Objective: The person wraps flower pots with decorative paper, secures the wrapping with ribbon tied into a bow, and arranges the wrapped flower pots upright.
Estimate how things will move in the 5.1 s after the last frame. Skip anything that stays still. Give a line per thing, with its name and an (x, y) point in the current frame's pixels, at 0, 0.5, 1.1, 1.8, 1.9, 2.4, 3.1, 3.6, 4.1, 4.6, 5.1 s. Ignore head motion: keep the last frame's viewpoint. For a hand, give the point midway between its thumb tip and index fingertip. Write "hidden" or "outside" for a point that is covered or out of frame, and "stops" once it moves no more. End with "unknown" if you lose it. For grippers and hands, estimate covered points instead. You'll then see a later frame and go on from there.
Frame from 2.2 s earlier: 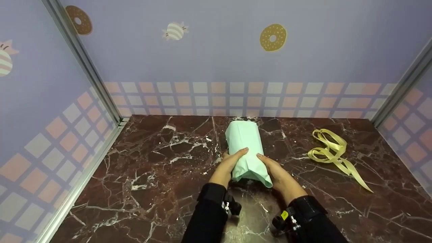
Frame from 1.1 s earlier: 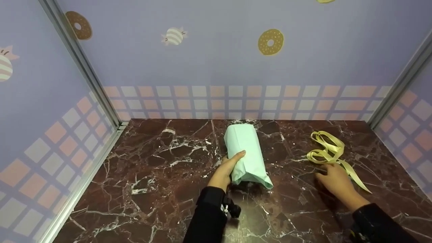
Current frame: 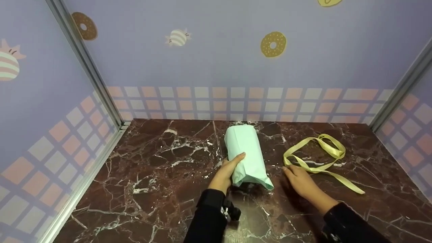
yellow satin ribbon: (321, 159) (312, 157) (306, 156) stops
right hand: (281, 165) (264, 153) (248, 153) (247, 157) (248, 157) (251, 157) (250, 158) stops

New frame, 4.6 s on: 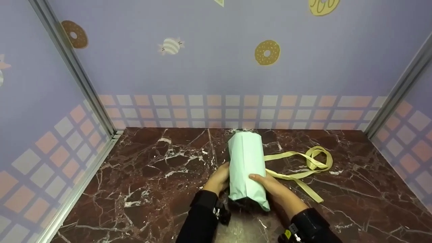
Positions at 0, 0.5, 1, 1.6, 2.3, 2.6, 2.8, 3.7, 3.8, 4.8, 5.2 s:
yellow satin ribbon: (306, 163) (305, 163) (302, 164) (297, 165) (279, 170) (275, 169) (274, 167) (277, 169) stops
left hand: (236, 159) (231, 161) (230, 165) (222, 166) (192, 165) (169, 165) (158, 164) (170, 135) (180, 131) (223, 117) (248, 123)
right hand: (248, 169) (248, 170) (248, 169) (247, 169) (248, 166) (247, 167) (247, 166) (246, 165) (246, 163) (225, 162) (227, 156)

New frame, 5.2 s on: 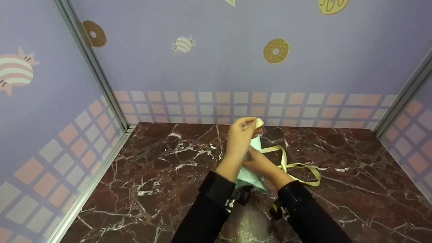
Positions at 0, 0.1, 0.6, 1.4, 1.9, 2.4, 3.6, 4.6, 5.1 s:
yellow satin ribbon: (283, 164) (284, 164) (284, 165) (284, 165) (283, 161) (269, 157) (268, 159) (266, 158) (266, 150)
left hand: (255, 119) (264, 121) (243, 127) (236, 150) stops
right hand: (235, 150) (236, 153) (235, 148) (239, 151) (250, 154) (272, 148) (304, 146) (263, 151) (280, 144)

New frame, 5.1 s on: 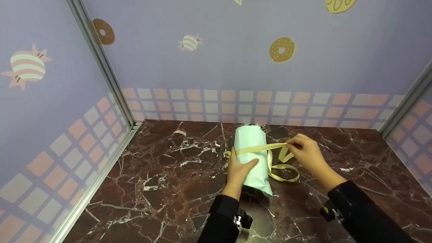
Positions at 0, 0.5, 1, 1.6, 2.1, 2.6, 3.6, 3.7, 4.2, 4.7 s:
yellow satin ribbon: (271, 148) (271, 146) (270, 146) (272, 157) (271, 157) (276, 161) (284, 163) (283, 163) (276, 156) (277, 146)
right hand: (284, 142) (306, 136) (307, 137) (285, 160) (281, 176) (301, 167) (342, 151) (327, 154) (270, 162) (278, 156)

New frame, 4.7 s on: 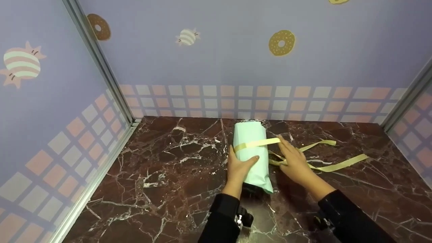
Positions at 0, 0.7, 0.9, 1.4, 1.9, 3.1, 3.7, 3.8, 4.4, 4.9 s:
yellow satin ribbon: (277, 142) (287, 140) (290, 150) (290, 166) (292, 166) (296, 161) (302, 160) stops
right hand: (278, 151) (324, 144) (316, 152) (279, 177) (287, 172) (326, 149) (268, 161) (268, 160) (270, 161) (274, 158)

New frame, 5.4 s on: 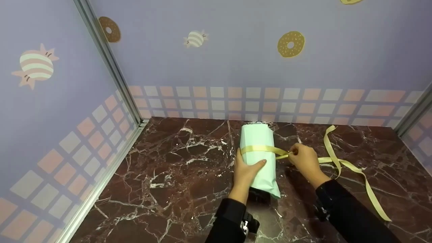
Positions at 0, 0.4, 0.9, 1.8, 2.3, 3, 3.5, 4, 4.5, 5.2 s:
yellow satin ribbon: (289, 155) (291, 167) (294, 172) (309, 171) (312, 168) (291, 170) (291, 171) (297, 172) (300, 173) (305, 170)
right hand: (289, 151) (282, 156) (281, 160) (267, 172) (277, 171) (284, 163) (290, 167) (297, 164) (299, 162) (302, 153)

